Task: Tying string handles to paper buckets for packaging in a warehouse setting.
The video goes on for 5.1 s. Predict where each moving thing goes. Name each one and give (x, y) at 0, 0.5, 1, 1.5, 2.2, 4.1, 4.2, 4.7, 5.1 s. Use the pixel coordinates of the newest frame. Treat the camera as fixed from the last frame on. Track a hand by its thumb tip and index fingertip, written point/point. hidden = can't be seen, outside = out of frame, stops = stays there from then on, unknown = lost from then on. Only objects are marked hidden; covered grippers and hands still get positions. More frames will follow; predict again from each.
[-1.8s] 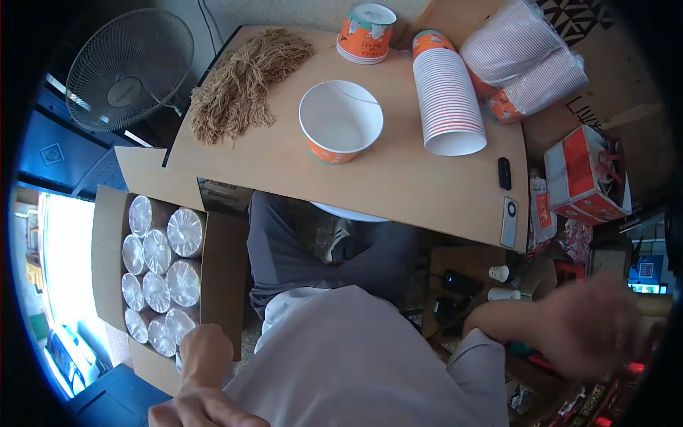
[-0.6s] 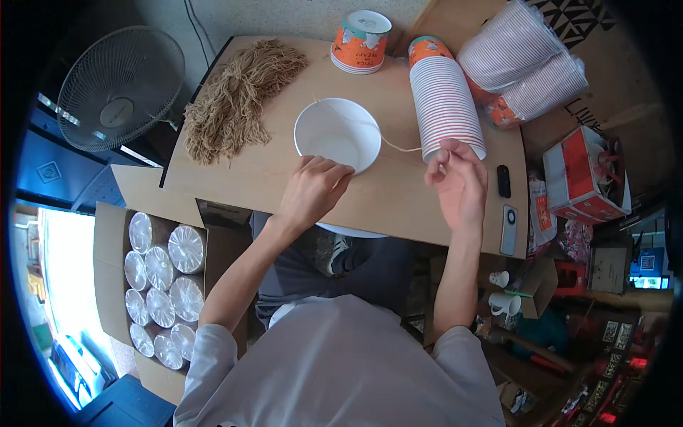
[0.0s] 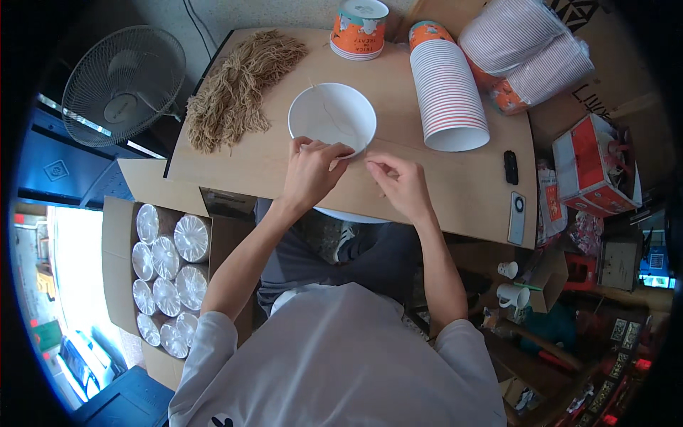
piece of tan twine: (341, 133) (341, 135) (341, 133) (341, 140) (359, 157) (359, 140) (362, 143) (362, 149) (361, 139)
left hand: (347, 159)/(349, 152) (348, 160)/(350, 153) (350, 157)/(351, 148) (351, 162)/(354, 143) (357, 165)/(353, 160) (348, 145)/(346, 141) (355, 146)/(354, 143) (356, 143)/(370, 128) (367, 129)/(367, 126)

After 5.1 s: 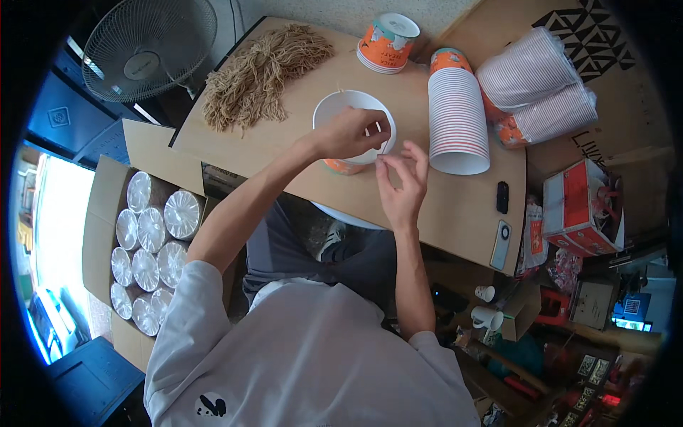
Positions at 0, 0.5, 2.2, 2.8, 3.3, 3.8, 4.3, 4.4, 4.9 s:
piece of tan twine: (380, 145) (383, 145) (378, 146) (378, 148) (375, 154) (373, 158) (379, 155) (381, 154) (349, 127)
left hand: (384, 138)/(384, 135) (378, 149)/(383, 141) (373, 146)/(365, 145) (376, 150)/(364, 148) (372, 147)/(365, 150) (369, 154)/(366, 156) (377, 150)/(374, 156) (377, 150)/(374, 156) (372, 163)/(368, 160)
right hand: (379, 163)/(384, 158) (391, 149)/(390, 142) (375, 153)/(381, 146) (377, 155)/(375, 149) (372, 168)/(384, 159) (361, 168)/(378, 163) (380, 162)/(385, 159) (383, 162)/(387, 158) (342, 97)/(344, 94)

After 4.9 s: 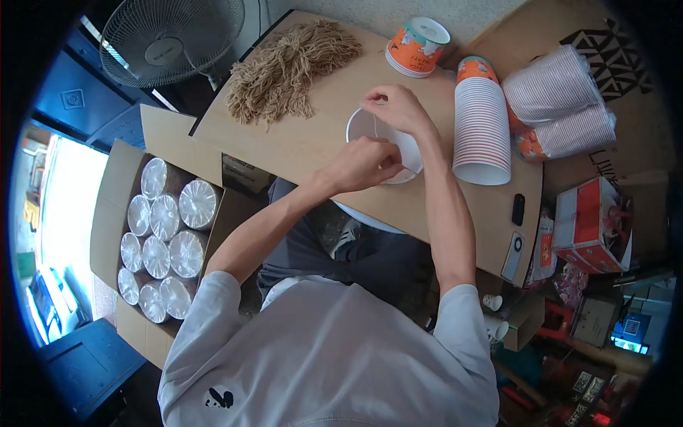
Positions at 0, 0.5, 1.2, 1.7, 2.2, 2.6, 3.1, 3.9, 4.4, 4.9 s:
piece of tan twine: (377, 130) (381, 130) (408, 161) stops
right hand: (371, 99)/(372, 96) (376, 99)/(373, 104) (429, 112)/(425, 110) (400, 174)/(411, 172) (416, 167)/(416, 162) (414, 165)/(411, 161) (412, 167)/(410, 164) (414, 163)/(408, 161) (407, 184)/(410, 180) (406, 172)/(406, 167)

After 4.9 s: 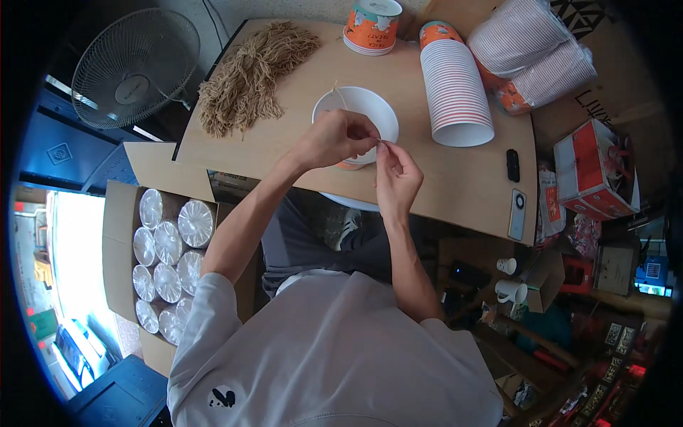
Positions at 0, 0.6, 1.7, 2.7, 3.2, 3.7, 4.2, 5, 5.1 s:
piece of tan twine: (380, 140) (374, 143) (367, 142) (366, 141) (362, 137) (363, 135) (363, 140) stops
left hand: (370, 144)/(371, 140) (365, 146)/(368, 138) (363, 132)/(362, 130) (357, 142)/(357, 136) (360, 148)/(364, 134) (363, 148)/(366, 132) (359, 148)/(361, 131) (359, 147)/(359, 140) (358, 147)/(359, 139)

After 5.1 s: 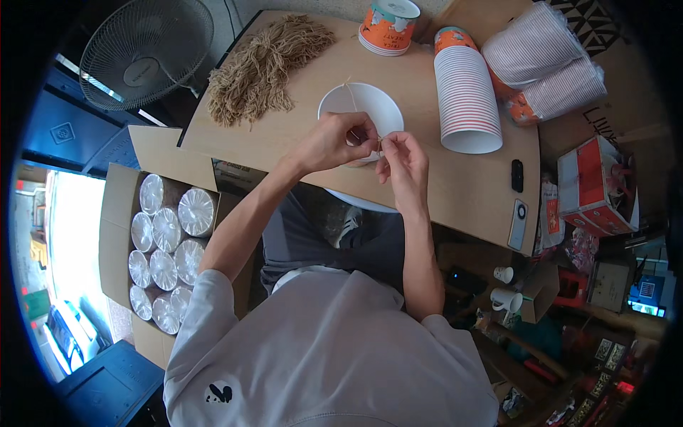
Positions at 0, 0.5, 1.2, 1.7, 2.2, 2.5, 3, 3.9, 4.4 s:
right hand: (386, 140)/(383, 142) (384, 143)/(380, 143) (372, 149)/(372, 148) (376, 142)/(375, 142) stops

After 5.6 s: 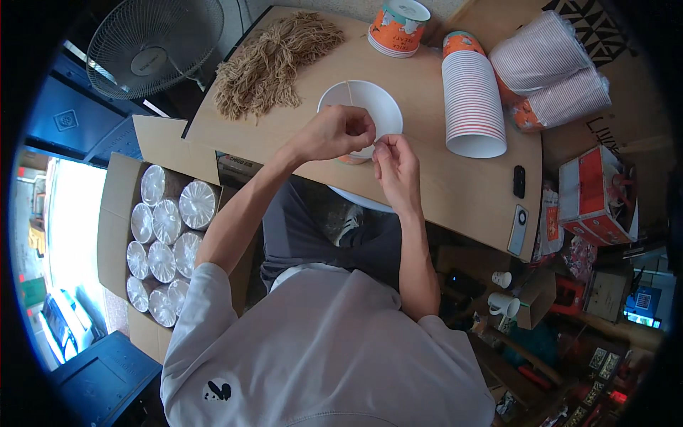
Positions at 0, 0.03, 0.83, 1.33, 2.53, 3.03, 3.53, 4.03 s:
orange and white paper bucket: (360, 121) (360, 121) (360, 121) (361, 123) (370, 129) (368, 132) (360, 136) (356, 134)
piece of tan twine: (374, 143) (373, 143) (373, 136) (375, 131) (389, 123) (387, 130) (387, 122) (378, 105)
left hand: (368, 140)/(367, 138) (368, 139)/(367, 138) (366, 132)/(371, 131) (374, 123)/(373, 122) (384, 124)/(389, 108) (386, 122)/(384, 107) (383, 114)/(378, 103) (369, 81)/(350, 74)
right hand: (379, 145)/(375, 145) (379, 145)/(375, 146) (383, 142)/(380, 145) (383, 140)/(379, 136) (386, 130)/(385, 129) (389, 133)/(389, 131) (388, 140)/(390, 142) (387, 151)/(390, 148)

